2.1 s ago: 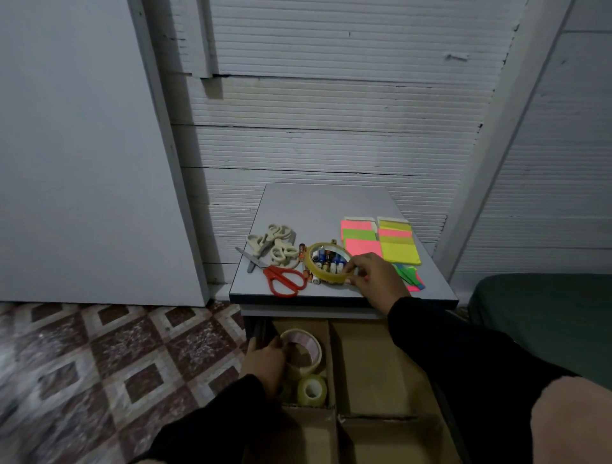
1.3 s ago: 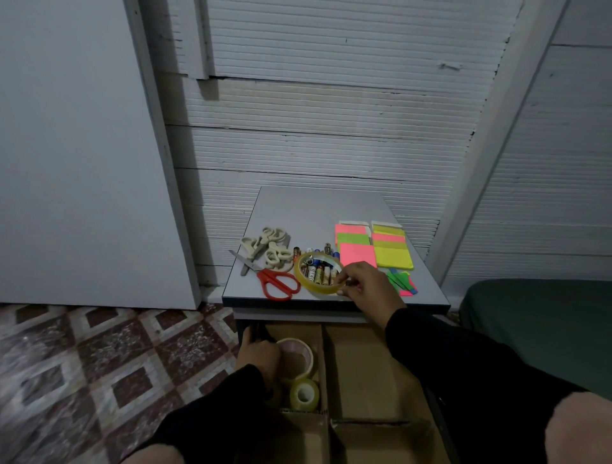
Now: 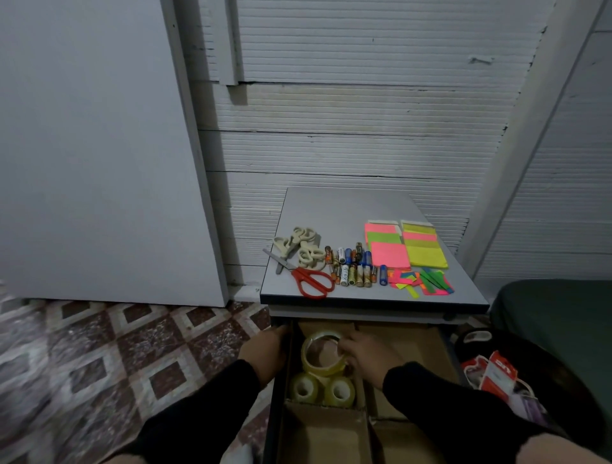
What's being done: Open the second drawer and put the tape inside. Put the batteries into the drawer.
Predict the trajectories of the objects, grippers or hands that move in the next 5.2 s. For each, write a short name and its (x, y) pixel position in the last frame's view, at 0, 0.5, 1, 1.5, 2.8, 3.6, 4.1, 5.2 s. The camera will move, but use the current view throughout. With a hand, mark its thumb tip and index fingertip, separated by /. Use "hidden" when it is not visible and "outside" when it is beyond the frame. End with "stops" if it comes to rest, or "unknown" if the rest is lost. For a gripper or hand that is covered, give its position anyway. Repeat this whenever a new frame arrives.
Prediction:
left hand: (290, 338)/(292, 332) (292, 338)/(296, 328) (292, 336)/(296, 328) (297, 335)/(299, 325) (347, 278)/(349, 258) (359, 286)/(354, 261) (358, 285)/(352, 260) (353, 284)/(346, 257)
right hand: (344, 351)/(333, 343) (343, 352)/(334, 342) (346, 356)/(340, 352) (343, 348)/(330, 339) (360, 285)/(364, 256) (358, 289)/(360, 263) stops

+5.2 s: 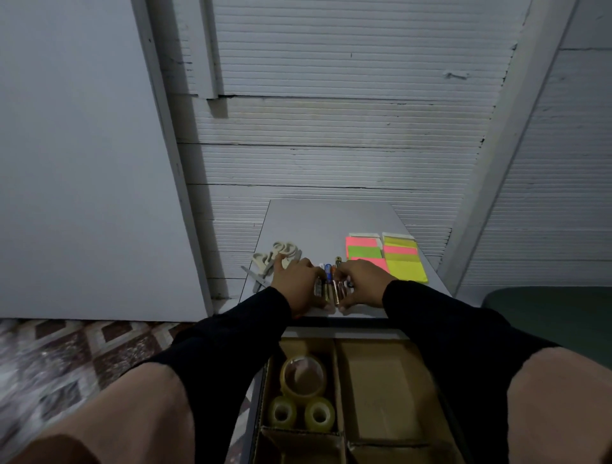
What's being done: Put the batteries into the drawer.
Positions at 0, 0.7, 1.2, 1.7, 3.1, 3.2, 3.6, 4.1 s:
bunch of gold batteries: (338, 292) (306, 414) (283, 461) outside outside stops
bunch of white and gold batteries: (320, 288) (298, 353) (286, 360) (253, 379) (265, 450) outside hidden hidden
left hand: (330, 303)/(324, 274) (306, 370)/(307, 329) (295, 376)/(295, 330) (263, 394)/(264, 347) (273, 463)/(281, 404) outside/(291, 418) outside/(311, 444) outside/(328, 445)
right hand: (339, 308)/(336, 282) (303, 438)/(296, 381) outside/(276, 427) outside/(265, 434) outside outside outside (335, 436)/(336, 458)

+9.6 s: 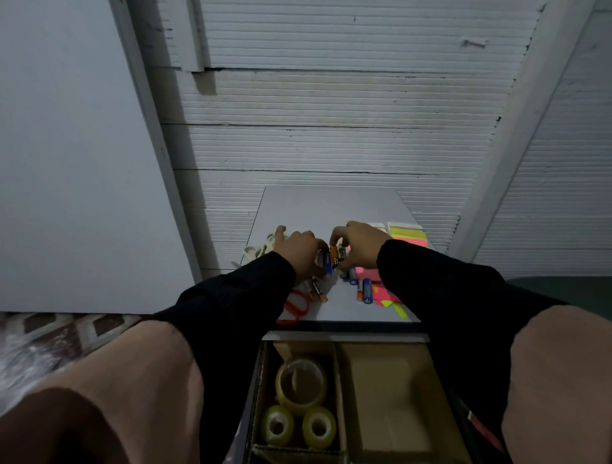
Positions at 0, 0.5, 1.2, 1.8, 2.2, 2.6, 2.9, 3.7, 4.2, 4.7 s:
bunch of blue and white batteries: (324, 260) (308, 329) outside outside outside outside outside hidden hidden outside
bunch of orange and black batteries: (338, 255) (326, 313) outside outside outside hidden hidden hidden hidden outside
left hand: (326, 269)/(326, 247) (315, 347)/(313, 306) outside/(261, 421) outside/(246, 430) outside/(237, 433) outside/(239, 431) outside/(242, 439) outside/(278, 460) outside/(292, 440) outside/(283, 449)
right hand: (334, 268)/(331, 242) (324, 339)/(318, 292) outside/(278, 462) outside/(272, 458) outside outside outside (365, 446)/(354, 430) (385, 453)/(376, 441) (328, 458)/(311, 463)

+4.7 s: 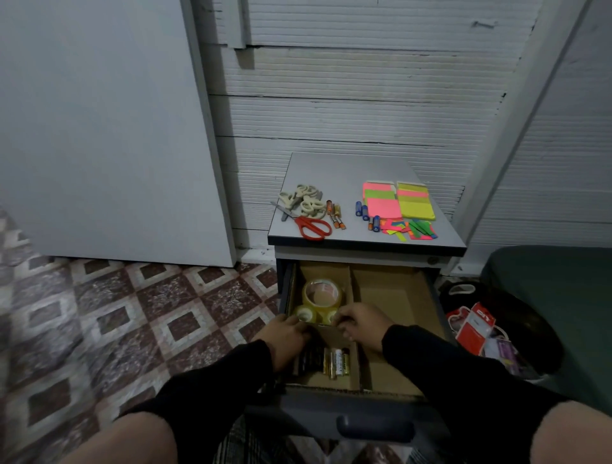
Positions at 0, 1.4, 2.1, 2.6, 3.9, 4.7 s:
left hand: (297, 337)/(309, 326) (271, 327)/(287, 315) (329, 261)/(337, 249) (337, 210)/(344, 199) (338, 208)/(343, 199) (344, 215)/(345, 206)
right hand: (342, 322)/(331, 326) (297, 372)/(296, 368) (357, 273)/(351, 281) (374, 216)/(365, 219) (351, 213)/(350, 207) (352, 216)/(350, 207)

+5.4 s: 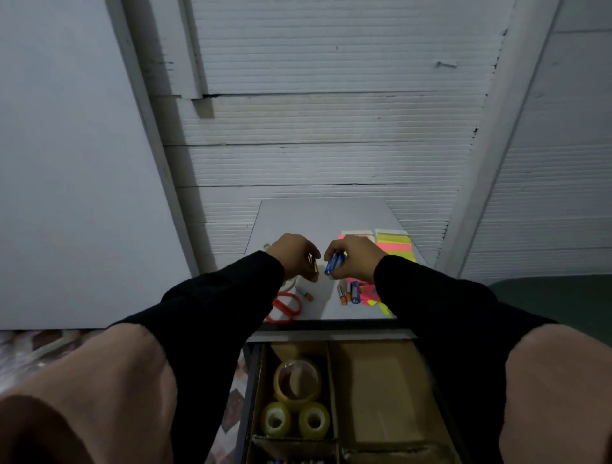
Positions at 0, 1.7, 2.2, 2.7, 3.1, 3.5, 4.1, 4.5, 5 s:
bunch of blue batteries: (334, 263) hidden outside outside outside outside outside outside hidden
bunch of copper and gold batteries: (313, 264) (184, 452) (193, 449) outside outside outside (228, 456) (216, 460) outside
left hand: (316, 276)/(317, 253) outside/(196, 425) outside/(205, 423) outside/(208, 439) outside/(218, 436) outside/(244, 412) outside/(245, 419) outside/(234, 421) outside/(269, 411)
right hand: (329, 275)/(326, 258) outside/(257, 450) outside outside/(277, 445) outside outside outside outside outside/(260, 462)

